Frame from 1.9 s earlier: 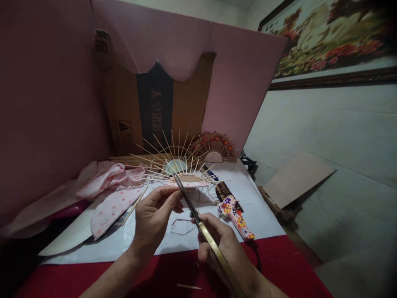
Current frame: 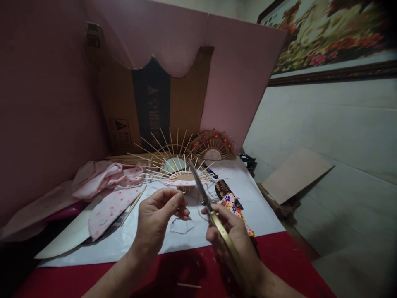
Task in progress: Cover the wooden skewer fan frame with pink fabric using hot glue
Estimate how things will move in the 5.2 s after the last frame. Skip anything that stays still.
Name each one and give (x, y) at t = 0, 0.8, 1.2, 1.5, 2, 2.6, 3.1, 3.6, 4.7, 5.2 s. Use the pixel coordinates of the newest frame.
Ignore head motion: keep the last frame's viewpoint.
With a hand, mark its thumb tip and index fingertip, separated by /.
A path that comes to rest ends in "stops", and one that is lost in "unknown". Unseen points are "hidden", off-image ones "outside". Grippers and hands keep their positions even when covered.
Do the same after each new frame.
gold-handled scissors: (212, 213) (177, 223) (181, 225) stops
skewer fan frame with pink fabric trim: (184, 176) (184, 176) (184, 176) (184, 176) (187, 175) (200, 169) (204, 169) (205, 169) (198, 172) (198, 173)
left hand: (182, 195)/(182, 198) (174, 187)/(173, 192) (192, 202)/(189, 209) (186, 196)/(184, 201) (187, 196)/(183, 200) (186, 198)/(183, 204) (186, 195)/(184, 195) (180, 191)/(176, 189) (175, 192)/(170, 188) (175, 191)/(172, 188)
right hand: (204, 231)/(203, 217) (185, 220)/(182, 218) (193, 203)/(193, 208) (195, 190)/(194, 192) (194, 180)/(192, 183) (206, 177)/(205, 180) (211, 176)/(208, 180) (210, 178)/(208, 181) (206, 182)/(210, 185) (205, 183)/(207, 186)

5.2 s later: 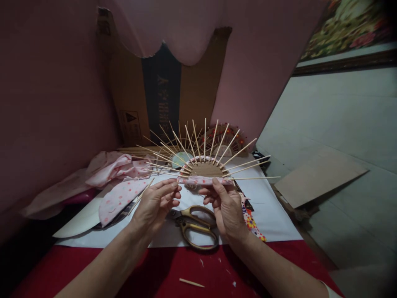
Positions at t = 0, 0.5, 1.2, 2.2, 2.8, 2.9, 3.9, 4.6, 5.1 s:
skewer fan frame with pink fabric trim: (205, 169) (204, 170) (204, 170) (196, 173) (179, 163) (180, 165) (192, 174) stops
floral hot glue gun: (248, 218) (248, 218) (248, 218) (248, 218) (241, 209) (241, 209) (202, 194) stops
left hand: (180, 186)/(178, 182) (177, 186)/(177, 182) (178, 186)/(177, 180) (188, 186)/(183, 196) (175, 177)/(161, 193) (175, 177)/(162, 194) (191, 195)/(193, 199) (189, 196)/(190, 203) (192, 197)/(194, 201)
right hand: (213, 179)/(215, 183) (212, 181)/(214, 184) (212, 181)/(213, 186) (206, 182)/(204, 185) (239, 220)/(244, 206) (241, 217)/(243, 205) (200, 210)/(206, 225) (198, 205)/(211, 224) (197, 207)/(208, 219)

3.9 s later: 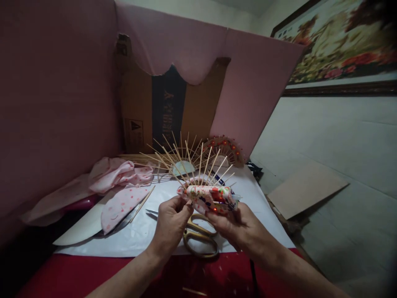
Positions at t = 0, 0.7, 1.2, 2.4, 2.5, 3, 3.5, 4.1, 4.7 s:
skewer fan frame with pink fabric trim: (200, 181) (199, 180) (200, 183) (202, 194) (202, 194) (203, 193) (202, 193) (202, 193) (168, 165)
floral hot glue gun: (212, 199) (209, 197) (211, 197) (215, 187) (215, 187) (210, 192) (210, 188) (212, 182) (273, 194)
left hand: (198, 201)/(198, 205) (195, 202)/(196, 209) (198, 203)/(199, 207) (198, 199)/(197, 207) (198, 199)/(196, 208) (199, 199)/(197, 207) (200, 198)/(196, 209) (198, 198)/(195, 209) (165, 176)/(154, 188)
right hand: (209, 214)/(213, 228) (206, 210)/(218, 227) (207, 211)/(215, 223) (209, 203)/(225, 218) (210, 203)/(225, 218) (205, 207)/(208, 219) (203, 204)/(218, 217) (204, 198)/(210, 210) (260, 207)/(259, 202)

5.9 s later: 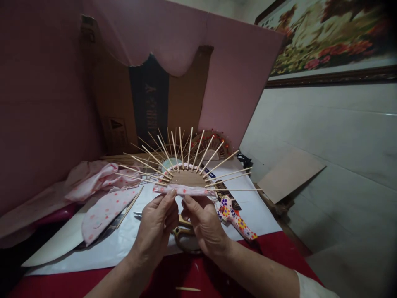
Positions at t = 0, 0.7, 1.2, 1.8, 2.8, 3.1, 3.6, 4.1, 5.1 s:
skewer fan frame with pink fabric trim: (185, 177) (211, 175) (213, 180) (209, 185) (209, 186) (209, 185) (207, 188) (207, 188) (203, 189)
left hand: (176, 191)/(168, 210) (179, 193)/(169, 191) (184, 197)/(179, 193) (186, 197)/(182, 200) (185, 199)/(182, 200) (184, 198)/(183, 199) (184, 198)/(183, 199) (179, 196)/(181, 196) (181, 200)/(183, 201)
right hand: (185, 195)/(183, 192) (213, 182)/(209, 189) (213, 188)/(211, 195) (210, 192)/(207, 199) (209, 192)/(204, 200) (208, 193)/(203, 200) (206, 196)/(202, 203) (206, 196)/(204, 202) (203, 198)/(199, 205)

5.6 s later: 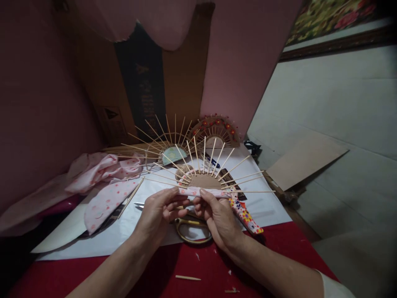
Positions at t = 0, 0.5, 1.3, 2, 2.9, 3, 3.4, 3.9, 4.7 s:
skewer fan frame with pink fabric trim: (204, 180) (204, 180) (206, 178) (209, 177) (215, 175) (220, 172) (226, 169) (219, 170) (193, 176)
left hand: (181, 189)/(183, 192) (180, 191)/(184, 192) (181, 189)/(184, 190) (195, 205)/(191, 201) (193, 196)/(193, 206) (191, 195)/(191, 203) (169, 181)/(165, 185) (191, 193)/(189, 196) (187, 188)/(182, 188)
right hand: (202, 189)/(199, 197) (203, 189)/(200, 197) (205, 188)/(202, 195) (208, 187)/(204, 193) (214, 183)/(212, 186) (217, 180)/(215, 182) (223, 177)/(221, 180) (216, 180)/(212, 183) (191, 191)/(185, 191)

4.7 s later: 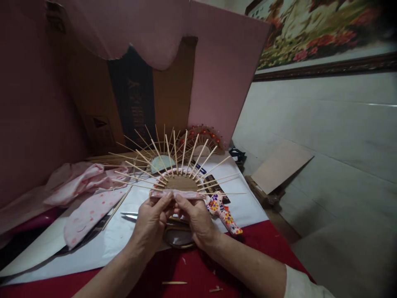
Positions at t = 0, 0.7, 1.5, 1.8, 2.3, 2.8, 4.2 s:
skewer fan frame with pink fabric trim: (180, 183) (162, 176) (170, 180) stops
floral hot glue gun: (222, 211) (218, 206) (173, 194) (171, 194) (173, 190) (173, 187) (173, 187)
left hand: (174, 194)/(170, 195) (161, 188)/(155, 191) (171, 196)/(169, 196) (172, 199)/(172, 195) stops
right hand: (178, 197)/(173, 197) (221, 214)/(220, 206) (173, 213)/(181, 219) (170, 209)/(187, 221) (170, 203)/(194, 219) (170, 200)/(195, 215) (171, 199)/(194, 213)

